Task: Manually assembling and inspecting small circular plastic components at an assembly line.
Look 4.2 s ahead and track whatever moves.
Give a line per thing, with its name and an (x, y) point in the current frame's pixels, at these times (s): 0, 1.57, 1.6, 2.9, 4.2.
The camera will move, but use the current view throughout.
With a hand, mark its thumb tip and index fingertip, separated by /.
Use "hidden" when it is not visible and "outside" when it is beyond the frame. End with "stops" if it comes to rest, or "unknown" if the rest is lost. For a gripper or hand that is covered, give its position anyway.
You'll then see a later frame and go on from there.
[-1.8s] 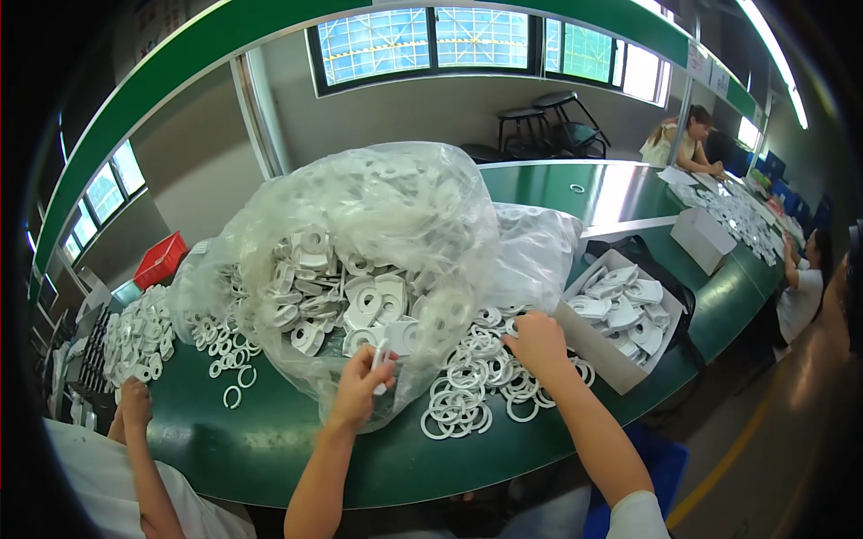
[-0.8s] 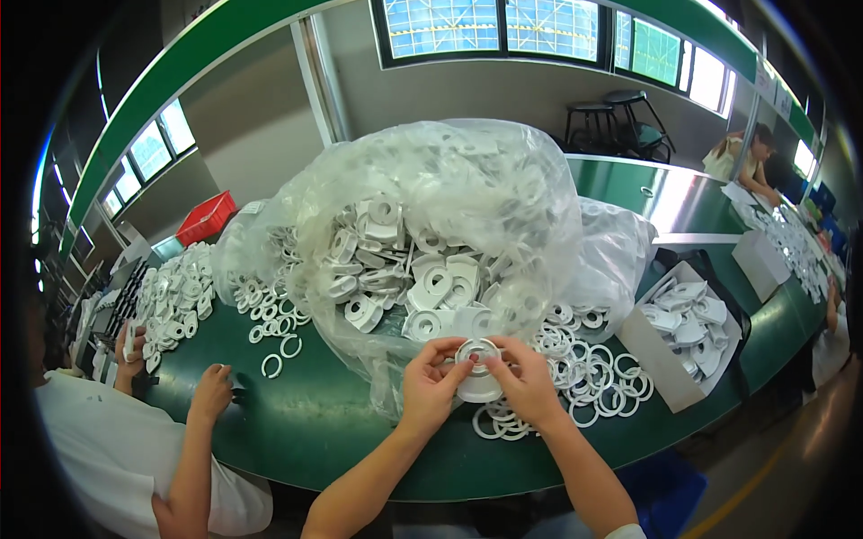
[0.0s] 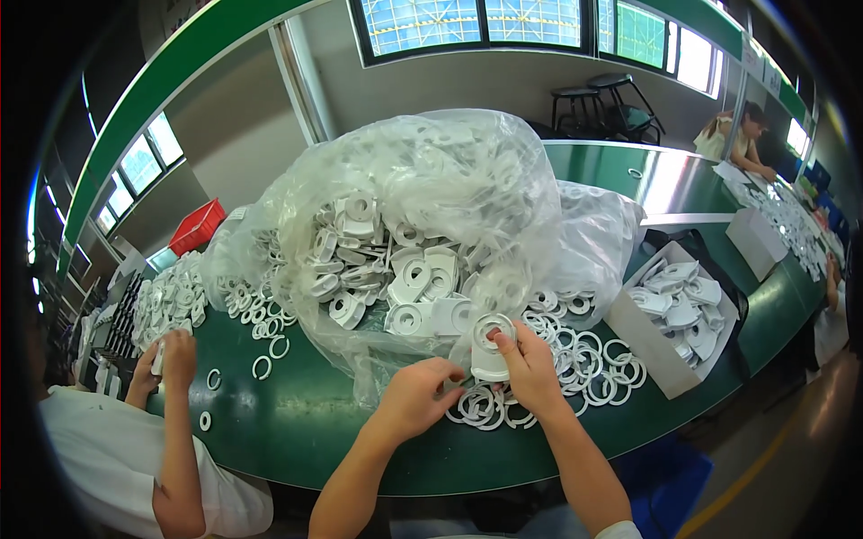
white plastic plate with round hole: (492, 348) (484, 352) (483, 353) (465, 372) (472, 373)
small white plastic washer: (494, 333) (485, 338) (483, 338) (463, 358) (469, 362)
white plastic split ring: (461, 392) (451, 356) (452, 356) (461, 357) (468, 356)
left hand: (458, 392)/(455, 383) (430, 348)/(436, 338) (431, 349)/(436, 340) (440, 356)/(441, 355) (452, 358)/(454, 345)
right hand: (495, 335)/(486, 337) (506, 327)/(480, 335) (503, 329)/(478, 337) (467, 375)/(455, 350) (477, 356)/(467, 361)

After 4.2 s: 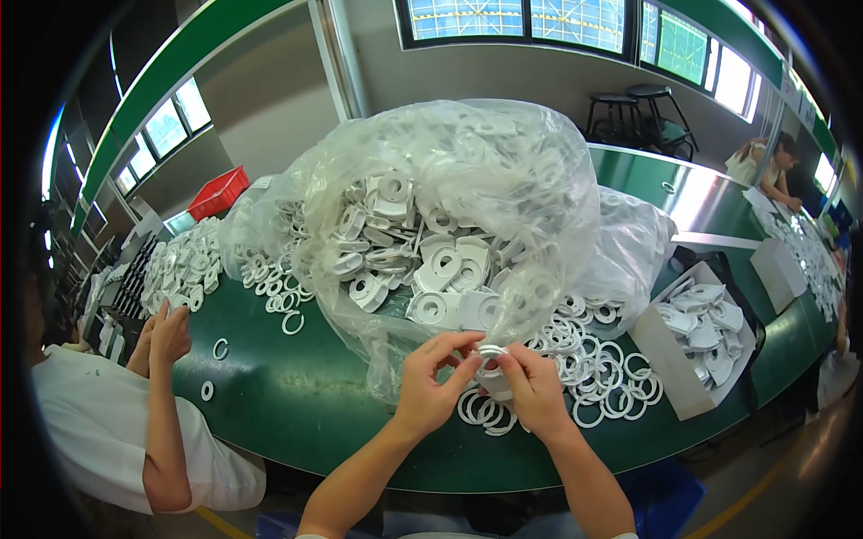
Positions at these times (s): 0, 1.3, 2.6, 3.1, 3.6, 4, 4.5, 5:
white plastic plate with round hole: (494, 372) (493, 365) (734, 346) hidden hidden hidden hidden hidden
small white plastic washer: hidden hidden hidden hidden (601, 314) (613, 310) (543, 299) (530, 305)
white plastic split ring: hidden hidden (476, 392) (477, 357) (464, 362) (440, 345) (450, 360) (442, 375)
left hand: (476, 355)/(480, 341) (473, 382)/(477, 372) (479, 399)/(485, 378) (462, 352)/(457, 348) (464, 346)/(469, 342) (452, 314)/(441, 319) (478, 335)/(444, 309) (454, 329)/(443, 311)
right hand: (501, 355)/(489, 358) (518, 373)/(502, 357) (733, 340)/(744, 321) (593, 319)/(601, 319) (599, 325)/(606, 320) (611, 313)/(617, 312) (552, 305)/(545, 302) (539, 310)/(535, 309)

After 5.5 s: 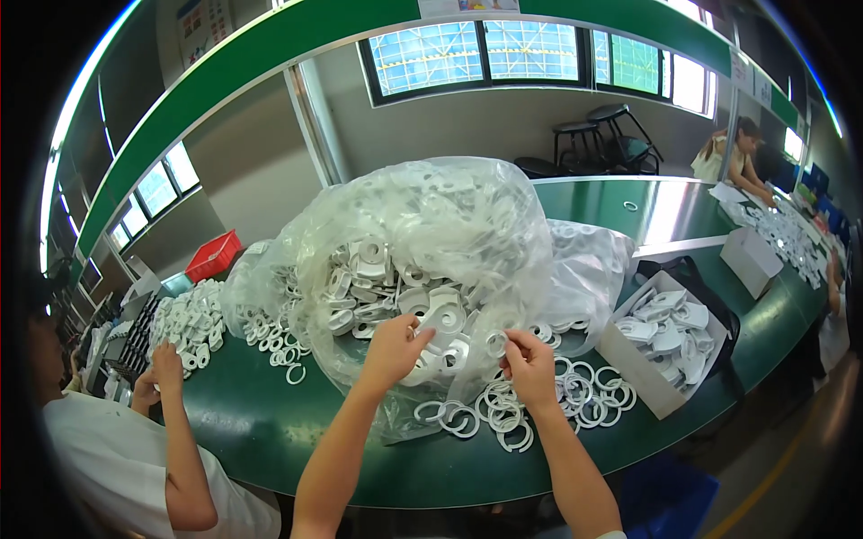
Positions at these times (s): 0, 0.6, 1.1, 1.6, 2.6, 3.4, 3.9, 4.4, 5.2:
white plastic plate with round hole: (423, 361) (469, 379) (461, 380) (472, 371) (470, 372) (458, 383) stops
small white plastic washer: (496, 344) (474, 363) (461, 367) (475, 359) (475, 360) (460, 370) stops
white plastic split ring: (429, 411) hidden hidden (432, 400) (435, 403) (401, 354) (418, 352) (459, 372) (461, 373)
left hand: (435, 342)/(421, 339) (455, 378)/(460, 380) (451, 373)/(451, 389) (428, 368)/(438, 370) (432, 415)/(433, 401) (394, 359)/(397, 348) (405, 359)/(407, 351) (437, 375)/(440, 370) (438, 376)/(438, 368)
right hand: (503, 344)/(496, 335) (483, 357)/(476, 343) (473, 367)/(465, 353) (484, 360)/(476, 349) (487, 358)/(481, 353) (474, 383)/(466, 359) (468, 394)/(464, 354) (466, 399)/(457, 362) (458, 391)/(458, 357)

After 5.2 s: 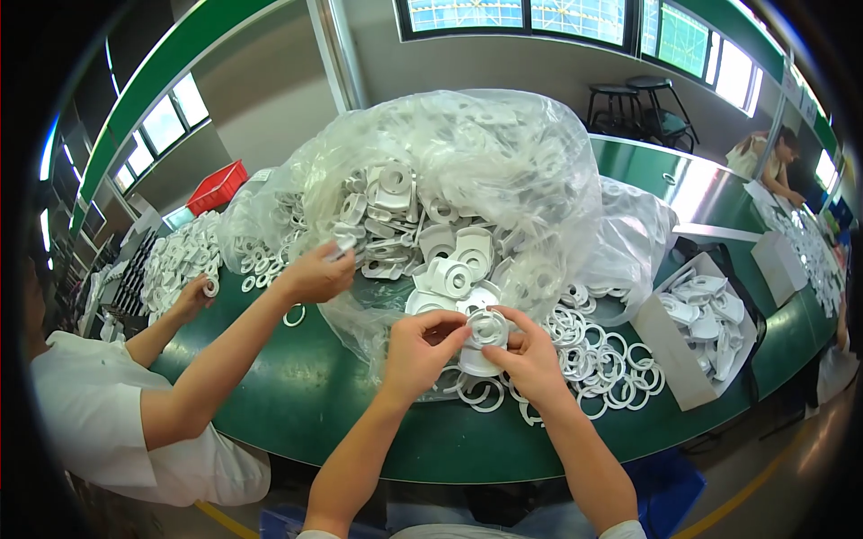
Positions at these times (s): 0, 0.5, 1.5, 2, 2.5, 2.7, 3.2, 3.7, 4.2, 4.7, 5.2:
white plastic plate with round hole: (483, 342) (483, 347) (482, 353) (480, 356) (486, 354) (481, 353) (490, 348) (492, 338) (488, 349) (499, 351) (491, 352)
left hand: (464, 330)/(465, 320) (465, 329)/(468, 317) (472, 334)/(476, 321) (471, 333)/(474, 323) (474, 343)/(474, 331) (475, 337)/(473, 324) (476, 349)/(482, 314) (471, 343)/(484, 326) (473, 342)/(479, 329) (483, 349)/(484, 334) (477, 338)/(476, 321)
right hand: (484, 350)/(488, 310) (484, 356)/(486, 319) (487, 337)/(473, 337) (489, 337)/(475, 345) (492, 346)/(485, 345) (492, 338)/(477, 339) (501, 333)/(484, 332) (504, 341)/(500, 322) (497, 339)/(492, 336) (501, 345)/(498, 340) (503, 338)/(489, 333)

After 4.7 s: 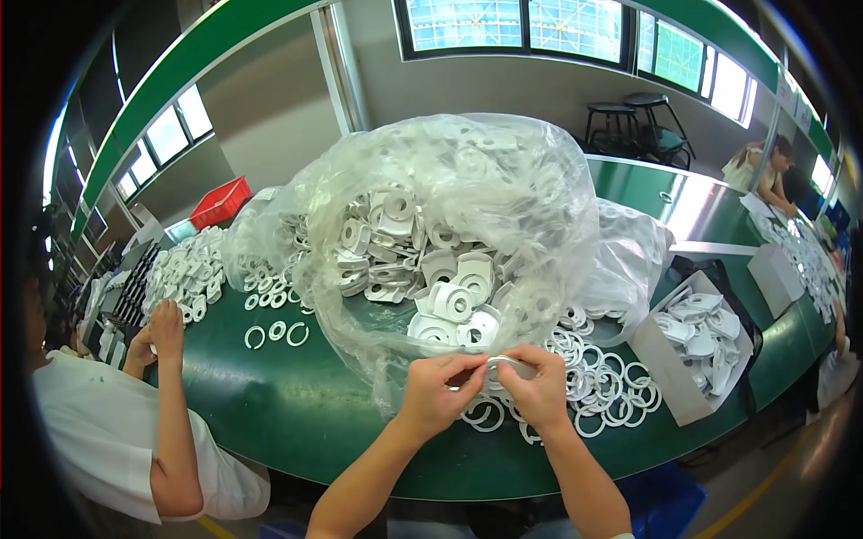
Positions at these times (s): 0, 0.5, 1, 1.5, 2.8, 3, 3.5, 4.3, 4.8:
white plastic plate with round hole: (499, 373) (491, 374) (484, 374) (583, 325) hidden hidden hidden hidden hidden
small white plastic washer: hidden (485, 364) (476, 365) (570, 316) hidden hidden hidden hidden hidden
white plastic split ring: (495, 364) (484, 363) (476, 363) (570, 316) hidden hidden hidden hidden hidden
white plastic plate with round hole: (453, 302) (453, 302) (453, 302) (453, 302) (453, 302) (453, 303) (473, 311) (517, 362) (532, 353)
small white plastic washer: hidden hidden hidden hidden (571, 320) (579, 316) (565, 317) (513, 348) (526, 341)
white plastic split ring: hidden hidden hidden hidden (433, 349) (429, 319) (433, 321) (472, 377) (448, 385)
left hand: (483, 372)/(484, 357) (478, 361)/(476, 345) (464, 357)/(470, 339) (474, 386)/(478, 351) (448, 338)/(449, 328) (439, 314)/(445, 282) (452, 310)/(450, 306) (499, 361)/(498, 355) (451, 364)/(459, 365)
right hand: (501, 367)/(498, 363) (502, 361)/(489, 355) (493, 377)/(480, 354) (587, 341)/(601, 304) (572, 331)/(573, 318) (578, 331)/(584, 320) (580, 312)/(574, 317) (517, 351)/(510, 338) (536, 337)/(521, 332)

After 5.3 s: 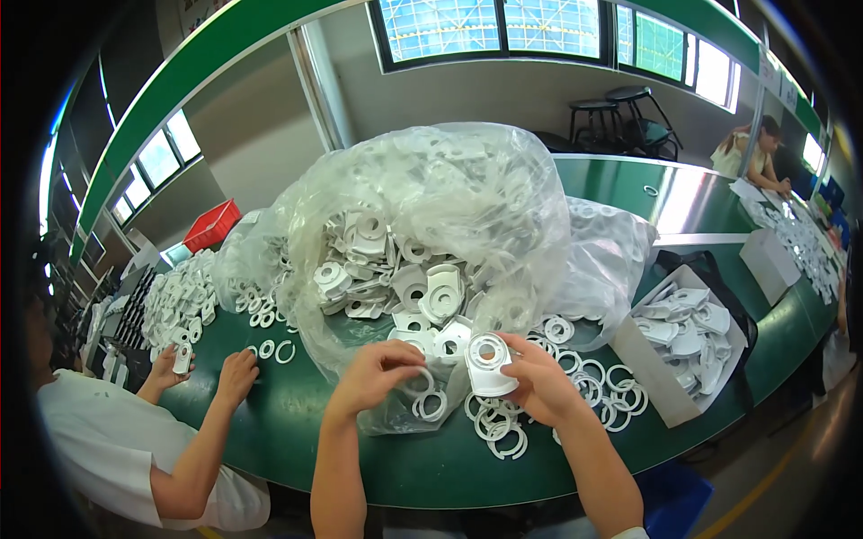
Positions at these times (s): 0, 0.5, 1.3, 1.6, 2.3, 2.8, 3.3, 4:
white plastic plate with round hole: (491, 365) (461, 393) (465, 394) (477, 379) (484, 370) (482, 368) (482, 381) (481, 399)
small white plastic washer: (488, 352) (458, 381) (462, 381) (477, 366) (486, 357) (480, 356) (481, 371) (479, 393)
white plastic split ring: (417, 381) (455, 380) (458, 376) (473, 363) (485, 354) (480, 353) (480, 365) (479, 389)
left hand: (418, 371)/(427, 362) (456, 368)/(457, 357) (467, 372)/(470, 354) (448, 353)/(452, 338) (469, 365)/(468, 343) (458, 357)/(462, 350) (473, 365)/(477, 350) (467, 381)/(473, 368)
right hand: (506, 365)/(491, 338) (480, 409)/(459, 359) (471, 400)/(459, 355) (481, 386)/(473, 340) (489, 377)/(492, 324) (484, 376)/(480, 348) (496, 360)/(483, 364) (488, 371)/(480, 384)

